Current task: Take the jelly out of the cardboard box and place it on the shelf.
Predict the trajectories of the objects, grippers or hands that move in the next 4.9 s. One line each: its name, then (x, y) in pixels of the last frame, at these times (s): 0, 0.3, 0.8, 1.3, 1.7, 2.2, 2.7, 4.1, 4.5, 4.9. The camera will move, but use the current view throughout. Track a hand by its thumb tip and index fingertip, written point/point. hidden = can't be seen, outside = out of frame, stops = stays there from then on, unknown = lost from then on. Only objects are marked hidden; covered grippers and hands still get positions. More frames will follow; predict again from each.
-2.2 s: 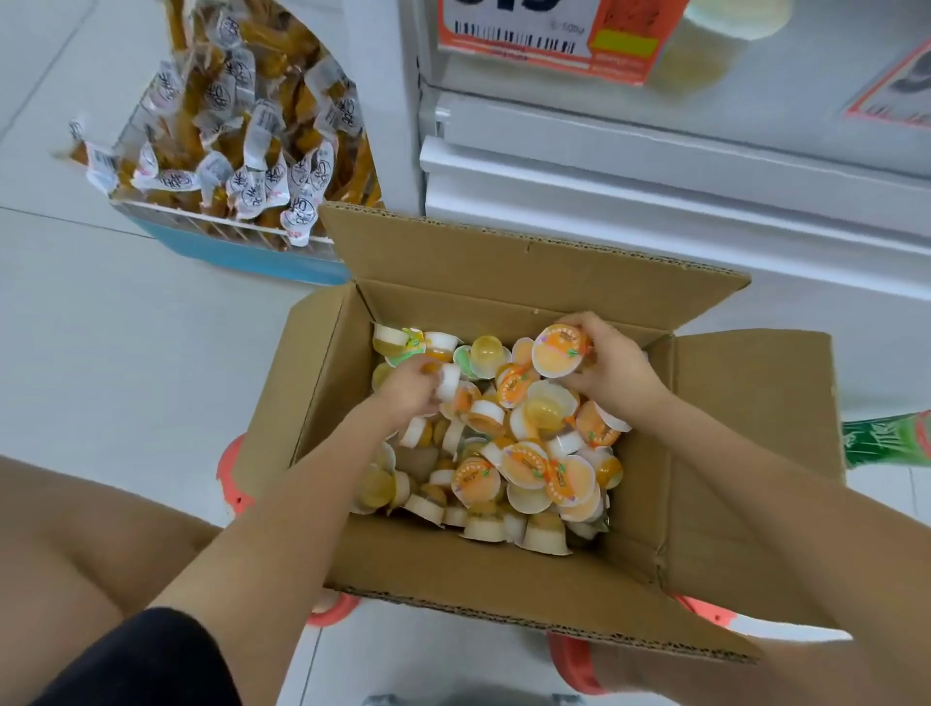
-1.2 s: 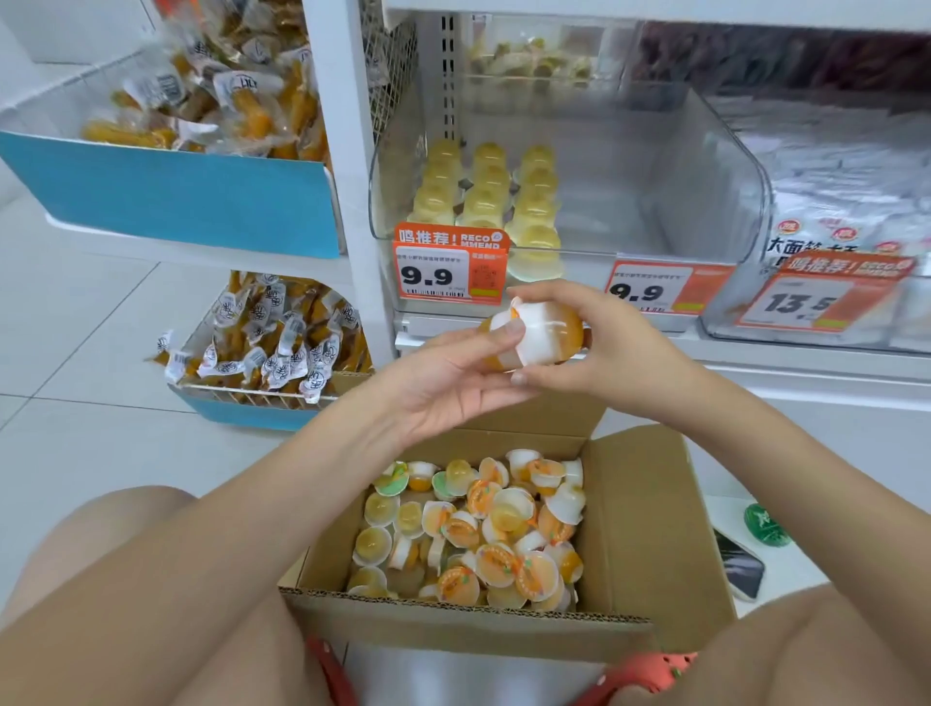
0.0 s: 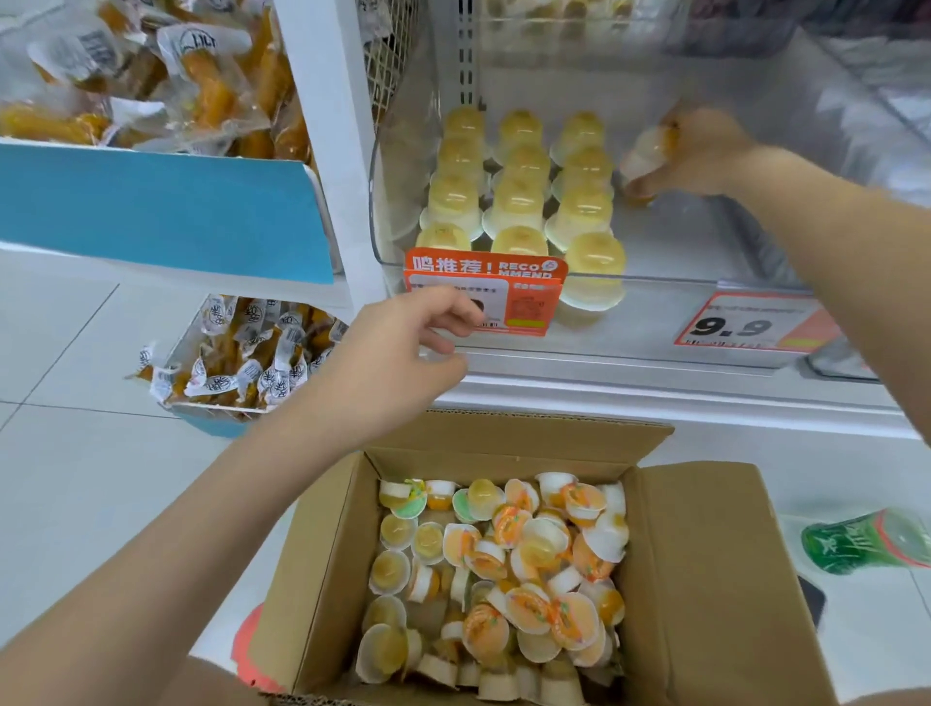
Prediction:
orange and white jelly cup: hidden hidden hidden hidden (512, 528) (497, 510) (545, 568) (503, 522) (546, 447) (579, 491)
green-lidded jelly cup: hidden hidden hidden hidden hidden (527, 501) (585, 459) hidden (397, 547) (397, 547)
orange and white jelly cup: hidden hidden hidden hidden hidden hidden hidden (568, 502) (613, 461) (695, 545)
left hand: (467, 353)/(493, 317) (467, 351)/(494, 316) (471, 367)/(494, 342) (438, 581)/(453, 552) (501, 535)/(521, 500) (510, 523)/(517, 494) (584, 550)/(584, 569) (518, 573)/(511, 506) (602, 504)/(567, 434) (635, 579)/(642, 499)
right hand: (622, 190)/(659, 145) (618, 177)/(661, 125) (661, 121)/(684, 63) (603, 568)/(575, 519) (564, 552)/(520, 521) (549, 520)/(537, 508) (654, 524)/(608, 537) (556, 515)/(592, 484) (601, 504)/(597, 411) (638, 611)/(620, 474)

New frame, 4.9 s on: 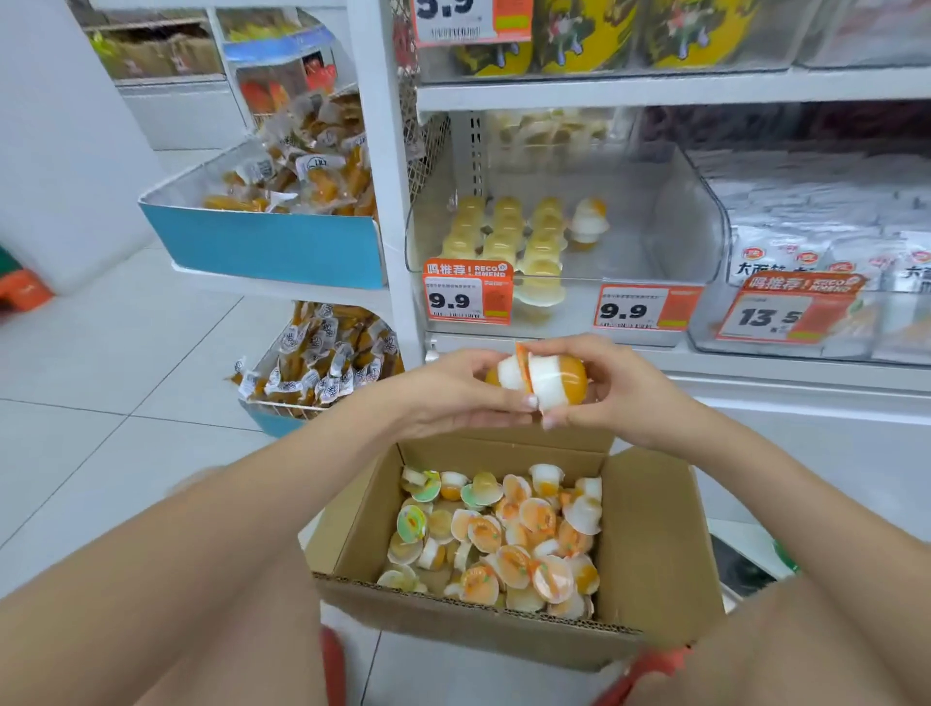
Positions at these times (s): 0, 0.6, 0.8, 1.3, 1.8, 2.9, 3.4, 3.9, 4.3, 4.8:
orange and white jelly cup: (509, 376) (488, 383) (552, 288) (587, 257) (575, 250) (578, 259) stops
orange and white jelly cup: (557, 381) (537, 389) (623, 290) (610, 239) (594, 232) stops
orange and white jelly cup: hidden hidden hidden hidden hidden hidden (494, 538) (495, 451) (490, 390) (502, 387)
orange and white jelly cup: hidden hidden hidden hidden hidden hidden (525, 524) (538, 455) (538, 384) (543, 386)
left hand: (532, 409)/(545, 382) (526, 412)/(542, 398) (524, 373)/(530, 335) (479, 330)/(482, 302) (489, 342)/(486, 316) (466, 510)/(485, 497) (496, 544)/(504, 513) (504, 449)/(501, 442) (525, 398)/(525, 379) (533, 414)/(552, 389)
right hand: (533, 425)/(519, 345) (504, 423)/(497, 356) (560, 313)/(577, 257) (585, 261)/(605, 246) (572, 259)/(586, 236) (570, 518)/(556, 487) (563, 522)/(515, 500) (525, 481)/(539, 446) (514, 434)/(526, 358) (513, 432)/(509, 362)

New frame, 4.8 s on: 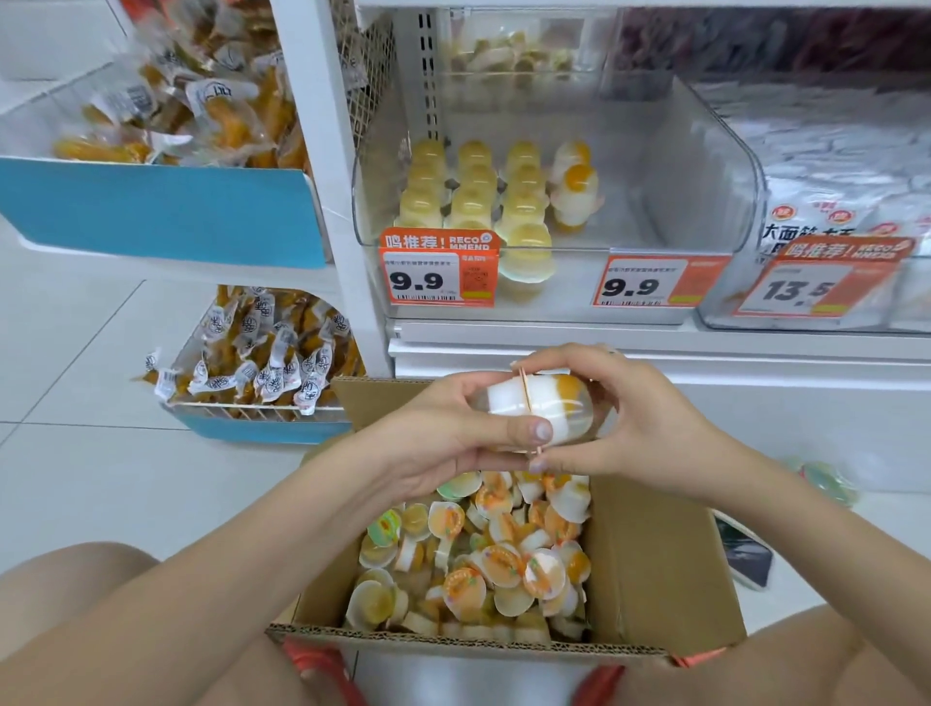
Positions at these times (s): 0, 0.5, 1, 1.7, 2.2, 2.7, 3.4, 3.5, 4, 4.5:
orange and white jelly cup: (503, 406) (599, 198) (579, 238) (565, 234) (563, 232) (562, 230) (569, 247) stops
orange and white jelly cup: (560, 406) (659, 181) (596, 214) (581, 211) stops
left hand: (557, 454)/(565, 402) (526, 380)/(504, 322) (465, 339)/(456, 282) (472, 341)/(457, 285) (476, 340)/(460, 284) (475, 340)/(458, 283) (472, 347)/(459, 292) (472, 364)/(462, 312) (433, 517)/(446, 487) (460, 594)/(468, 557)
right hand: (523, 468)/(509, 370) (597, 227)/(618, 163) (574, 248)/(600, 221) (559, 244)/(579, 222) (558, 241)/(576, 208) (550, 243)/(565, 206) (582, 193)/(606, 157) (601, 210)/(607, 189) (549, 508)/(539, 481) (513, 574)/(483, 539)

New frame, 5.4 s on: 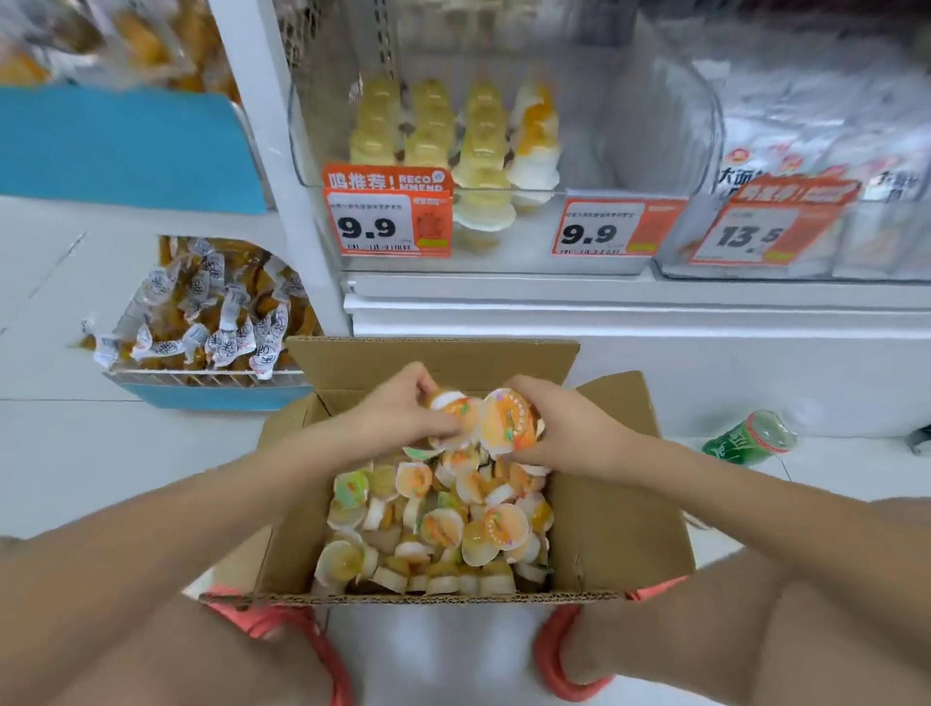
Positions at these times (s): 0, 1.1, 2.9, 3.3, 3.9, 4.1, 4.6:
orange and white jelly cup: (455, 418) (457, 361) (536, 234) stops
orange and white jelly cup: (509, 421) (508, 335) (549, 198) stops
left hand: (464, 435)/(439, 405) (481, 325)/(503, 337) (422, 255)/(394, 215) (425, 269)/(396, 229) (386, 483)/(395, 451) (413, 461)/(419, 427) (480, 447)/(458, 445)
right hand: (498, 456)/(503, 415) (473, 385)/(464, 308) (548, 201)/(521, 207) (569, 196)/(512, 162) (514, 461)/(499, 424) (536, 465)/(527, 428) (523, 456)/(515, 425)

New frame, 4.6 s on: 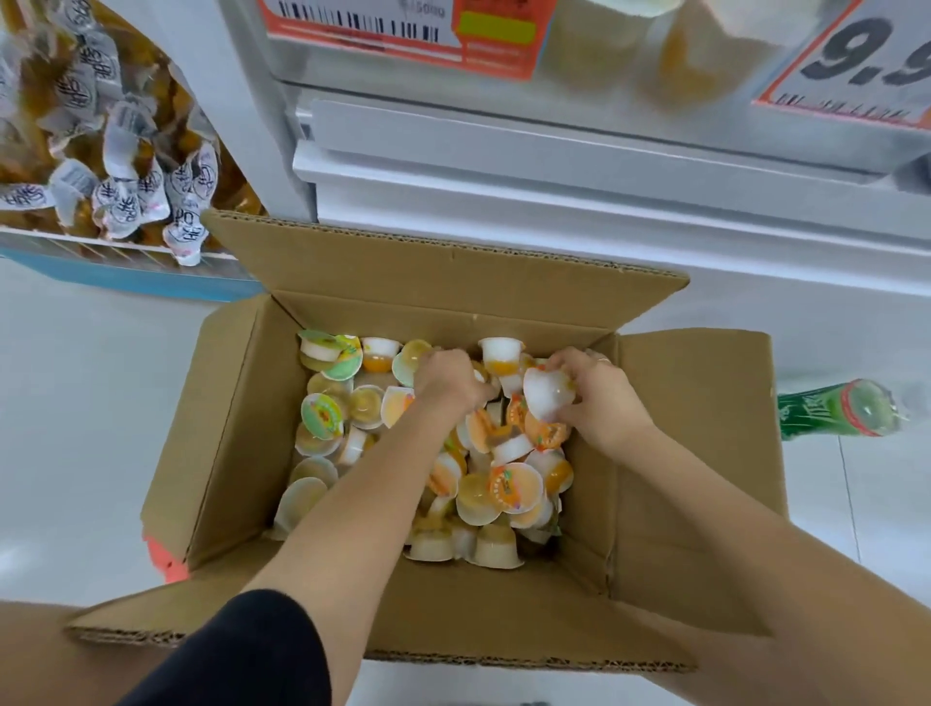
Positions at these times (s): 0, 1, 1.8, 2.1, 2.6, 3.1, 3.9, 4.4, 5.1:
orange and white jelly cup: (477, 381) (603, 399) (648, 440) hidden outside outside outside stops
orange and white jelly cup: (547, 393) (724, 390) (793, 360) hidden outside outside outside stops
orange and white jelly cup: hidden hidden hidden hidden hidden hidden hidden (461, 387) (482, 382)
orange and white jelly cup: hidden hidden hidden hidden hidden hidden hidden (505, 432) (529, 385)
left hand: (493, 385)/(464, 377) (642, 376)/(629, 330) (753, 330)/(705, 315) (675, 140)/(651, 100) (416, 114)/outside (378, 96)/(453, 5) (402, 374)/(424, 334) (435, 442)/(459, 400) (492, 428)/(489, 371)
right hand: (551, 411)/(545, 368) (672, 467)/(617, 254) (631, 481)/(647, 208) unknown

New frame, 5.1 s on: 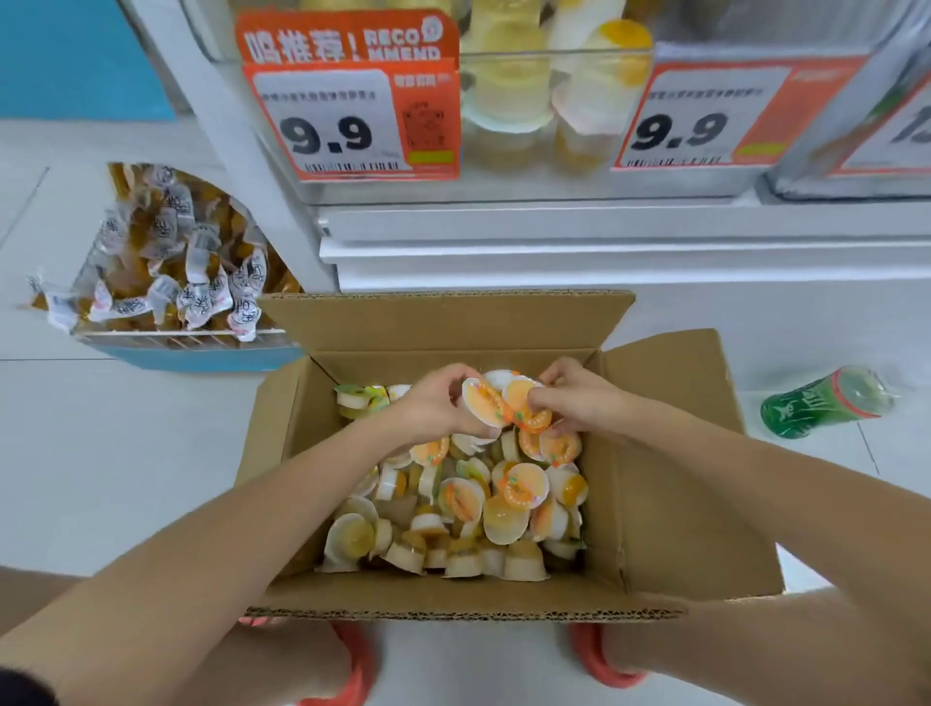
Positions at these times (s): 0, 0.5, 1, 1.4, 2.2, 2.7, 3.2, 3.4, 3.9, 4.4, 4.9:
orange and white jelly cup: (484, 403) (463, 324) (442, 248) outside (647, 17) (660, 21) stops
orange and white jelly cup: (528, 403) (539, 309) (521, 224) outside outside outside stops
orange and white jelly cup: hidden hidden (476, 422) (476, 422) (476, 422) (476, 422) (476, 422) (476, 422) (484, 420) (479, 398) (371, 329)
orange and white jelly cup: hidden hidden hidden hidden hidden hidden (536, 440) (537, 438) (535, 427) (563, 398) (573, 272)
left hand: (497, 440)/(490, 394) (507, 340)/(524, 300) (502, 244)/(505, 232) (448, 205)/(398, 146) (459, 230)/(419, 170) (479, 292)/(445, 229) (432, 453)/(437, 414) (445, 444)/(462, 400) (487, 444)/(482, 397) (494, 426)/(481, 378) (487, 414)/(421, 228)
right hand: (518, 401)/(530, 385) (497, 335)/(478, 273) (453, 311)/(439, 169) outside (644, 39)/outside (665, 49)/outside (571, 439)/(540, 402) (565, 445)/(528, 402) (527, 452)/(527, 408) (548, 431)/(548, 372) (522, 341)/(521, 202)

